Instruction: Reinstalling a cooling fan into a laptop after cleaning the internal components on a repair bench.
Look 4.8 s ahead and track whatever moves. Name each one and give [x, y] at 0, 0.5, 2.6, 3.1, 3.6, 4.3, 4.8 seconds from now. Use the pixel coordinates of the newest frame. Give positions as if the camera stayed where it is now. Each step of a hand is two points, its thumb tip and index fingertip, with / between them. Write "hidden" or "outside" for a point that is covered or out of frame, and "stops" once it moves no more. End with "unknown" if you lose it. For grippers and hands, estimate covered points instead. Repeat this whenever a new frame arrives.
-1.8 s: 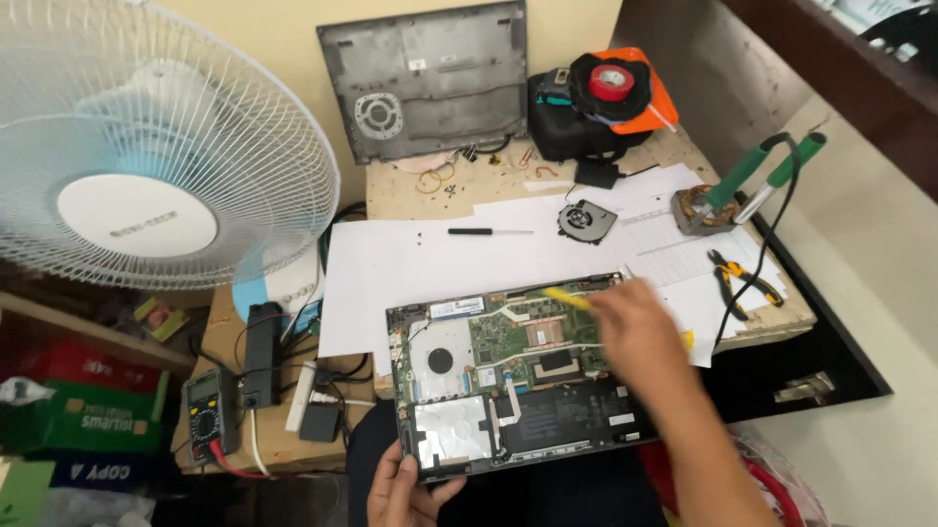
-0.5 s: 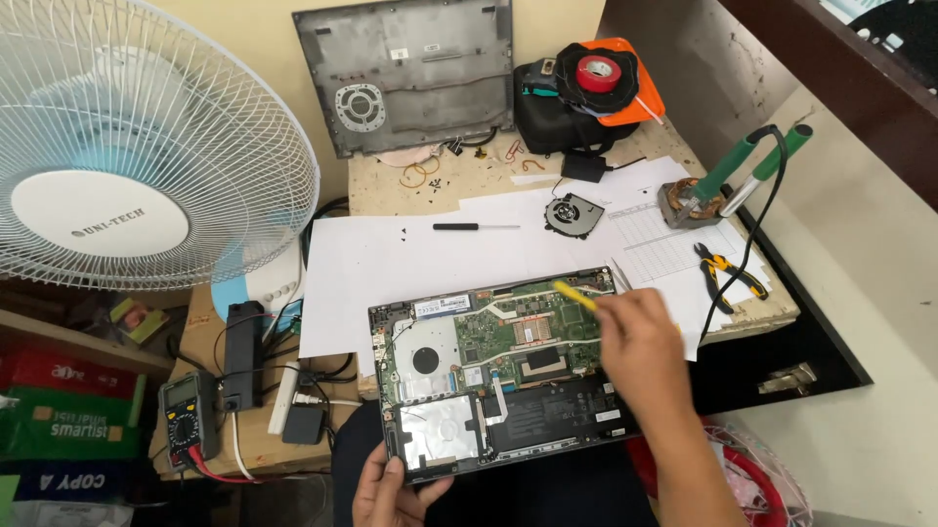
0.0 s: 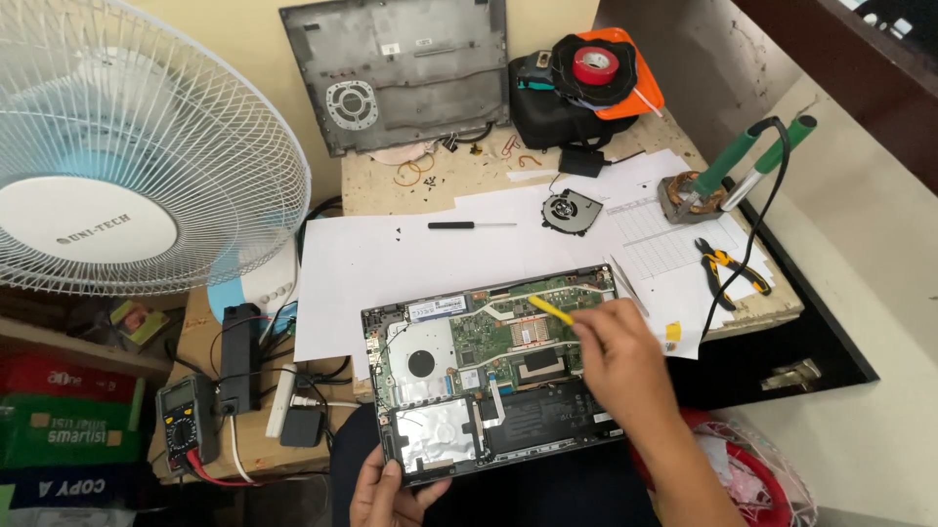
yellow cleaning brush: [570, 319] [572, 323] [627, 324] [627, 371] [681, 346] [648, 381] [671, 422]
right hand: [576, 332]/[569, 317] [577, 333]/[572, 320] [628, 335]/[623, 328] [635, 385]/[622, 372] [693, 362]/[689, 346] [652, 401]/[643, 375] [637, 410]/[642, 387]

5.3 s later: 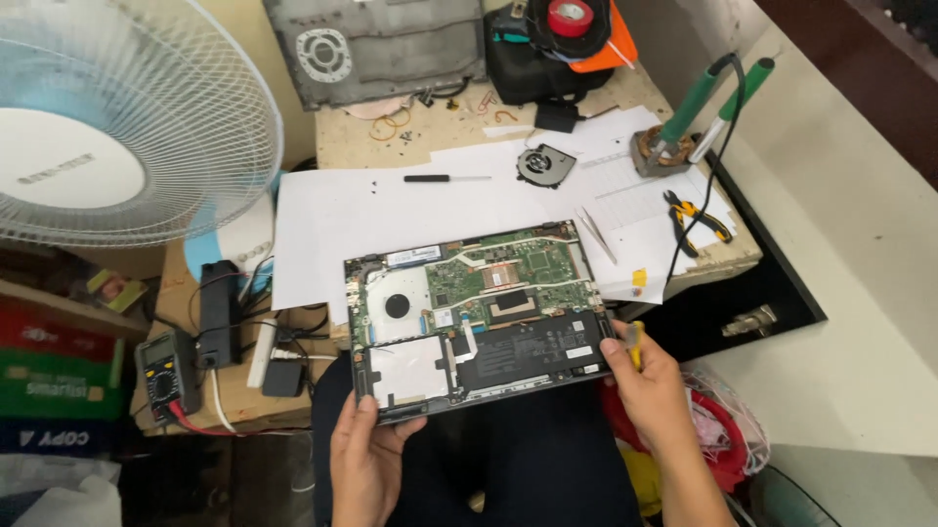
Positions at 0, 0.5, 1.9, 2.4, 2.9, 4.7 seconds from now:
yellow cleaning brush: [636, 351] [622, 325] [509, 316] [579, 266] [582, 246] [589, 263]
open laptop with exposed motherboard: [478, 319] [458, 300] [428, 288] [432, 291] [434, 294] [444, 306]
left hand: [368, 397]/[380, 372] [342, 377]/[356, 358] [400, 347]/[382, 337] [425, 324]/[410, 314] [426, 333]/[412, 319] [427, 358]/[420, 342]
right hand: [609, 342]/[609, 320] [590, 320]/[589, 303] [524, 323]/[514, 313] [588, 277]/[584, 267] [584, 254]/[584, 242] [531, 178]/[550, 133]

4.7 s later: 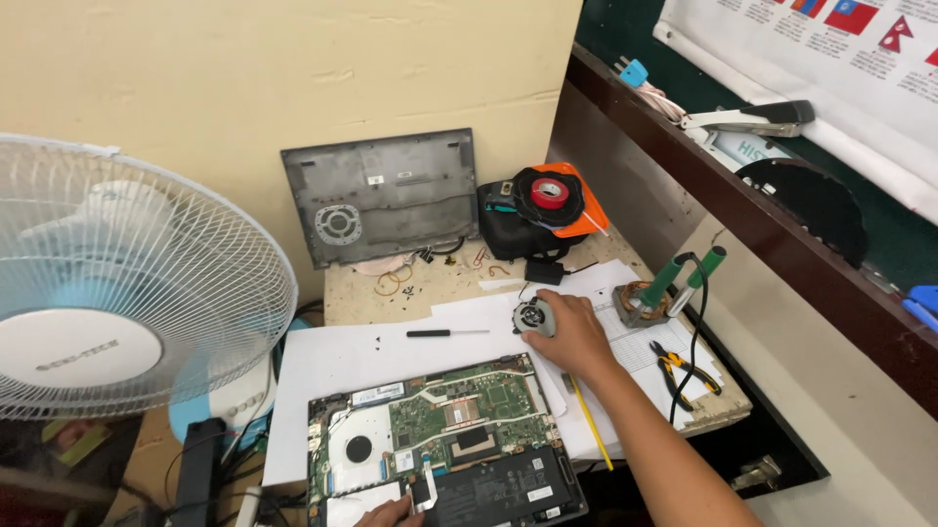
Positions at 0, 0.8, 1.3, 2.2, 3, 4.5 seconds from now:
laptop cooling fan: [533, 318] [449, 485] [422, 500] outside outside [390, 503]
left hand: [422, 520]/[413, 497] outside/[398, 476] outside/[377, 506] outside/[409, 521] outside outside/[359, 515]
right hand: [525, 334]/[539, 290] [493, 489]/[446, 460] [469, 487]/[423, 484] outside outside [439, 500]/[427, 479]

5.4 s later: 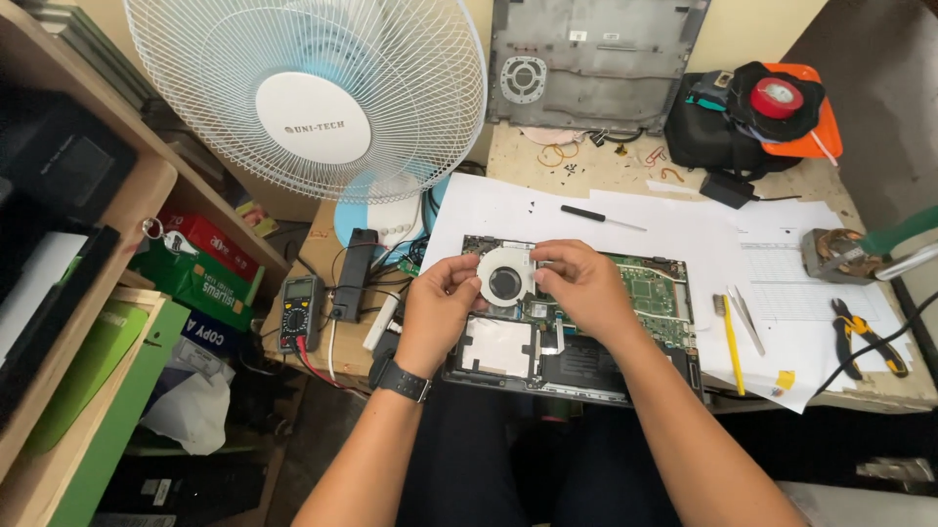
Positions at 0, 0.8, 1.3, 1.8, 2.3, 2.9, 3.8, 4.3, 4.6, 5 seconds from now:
left hand: [476, 281]/[475, 260] [474, 269]/[475, 244] [469, 266]/[480, 258] [464, 253]/[484, 287] [478, 266]/[484, 269] [460, 277]/[467, 257] [461, 325]/[464, 320] [454, 306]/[458, 301] [457, 304]/[466, 290] [458, 305]/[469, 291]
right hand: [541, 275]/[534, 253] [547, 255]/[545, 233] [548, 268]/[539, 248] [550, 262]/[542, 257] [549, 265]/[541, 247] [547, 268]/[554, 239] [536, 279]/[543, 254] [531, 280]/[539, 256] stops

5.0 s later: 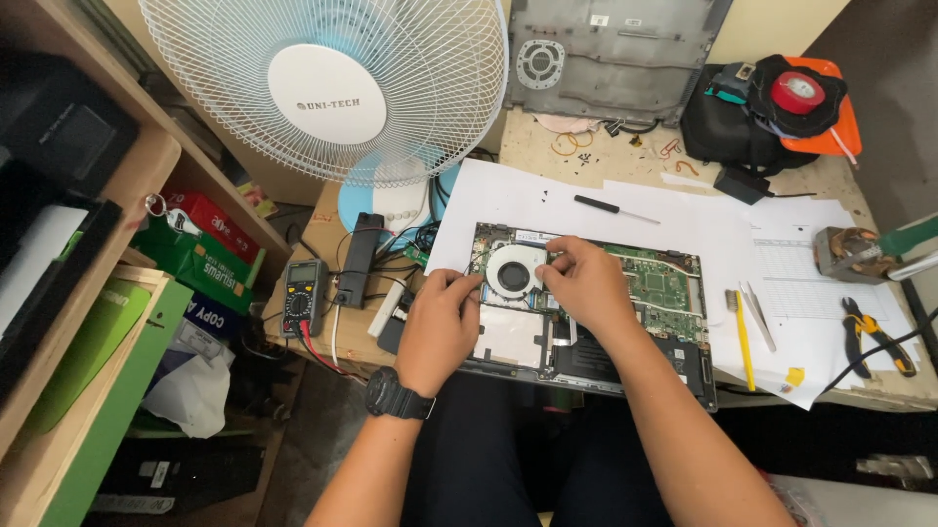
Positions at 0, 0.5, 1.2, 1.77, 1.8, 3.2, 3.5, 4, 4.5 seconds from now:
left hand: [471, 293]/[481, 279] [469, 293]/[480, 277] [470, 294]/[481, 275] [457, 249]/[465, 240] [457, 247]/[464, 238] [453, 239]/[457, 236] [462, 246]/[462, 241] [482, 253]/[486, 245] [483, 240]/[486, 240]
right hand: [545, 273]/[550, 251] [546, 266]/[549, 247] [542, 271]/[544, 247] [518, 297]/[519, 245] [518, 296]/[519, 246] [511, 303]/[518, 247] [512, 305]/[515, 255] [535, 268]/[520, 246] [547, 266]/[515, 252]

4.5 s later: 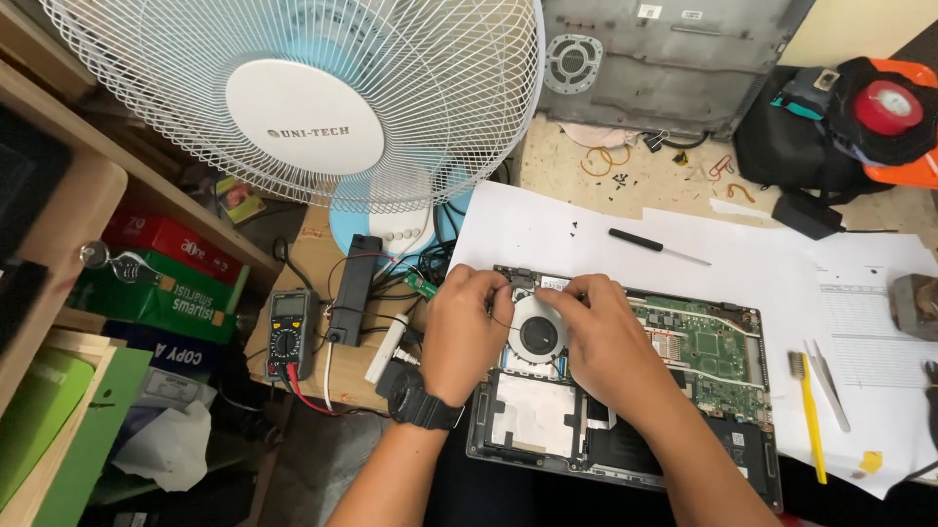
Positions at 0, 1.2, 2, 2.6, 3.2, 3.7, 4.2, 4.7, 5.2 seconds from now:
left hand: [501, 289]/[504, 286] [507, 306]/[511, 303] [496, 303]/[506, 300] [487, 311]/[503, 302] [484, 307]/[501, 309] [491, 304]/[506, 299] [500, 297]/[502, 292] stops
right hand: [577, 321]/[539, 301] [561, 324]/[541, 300] [556, 322]/[538, 290] [560, 318]/[530, 302] [565, 319]/[528, 304] [554, 322]/[526, 310] [567, 326]/[528, 313] stops

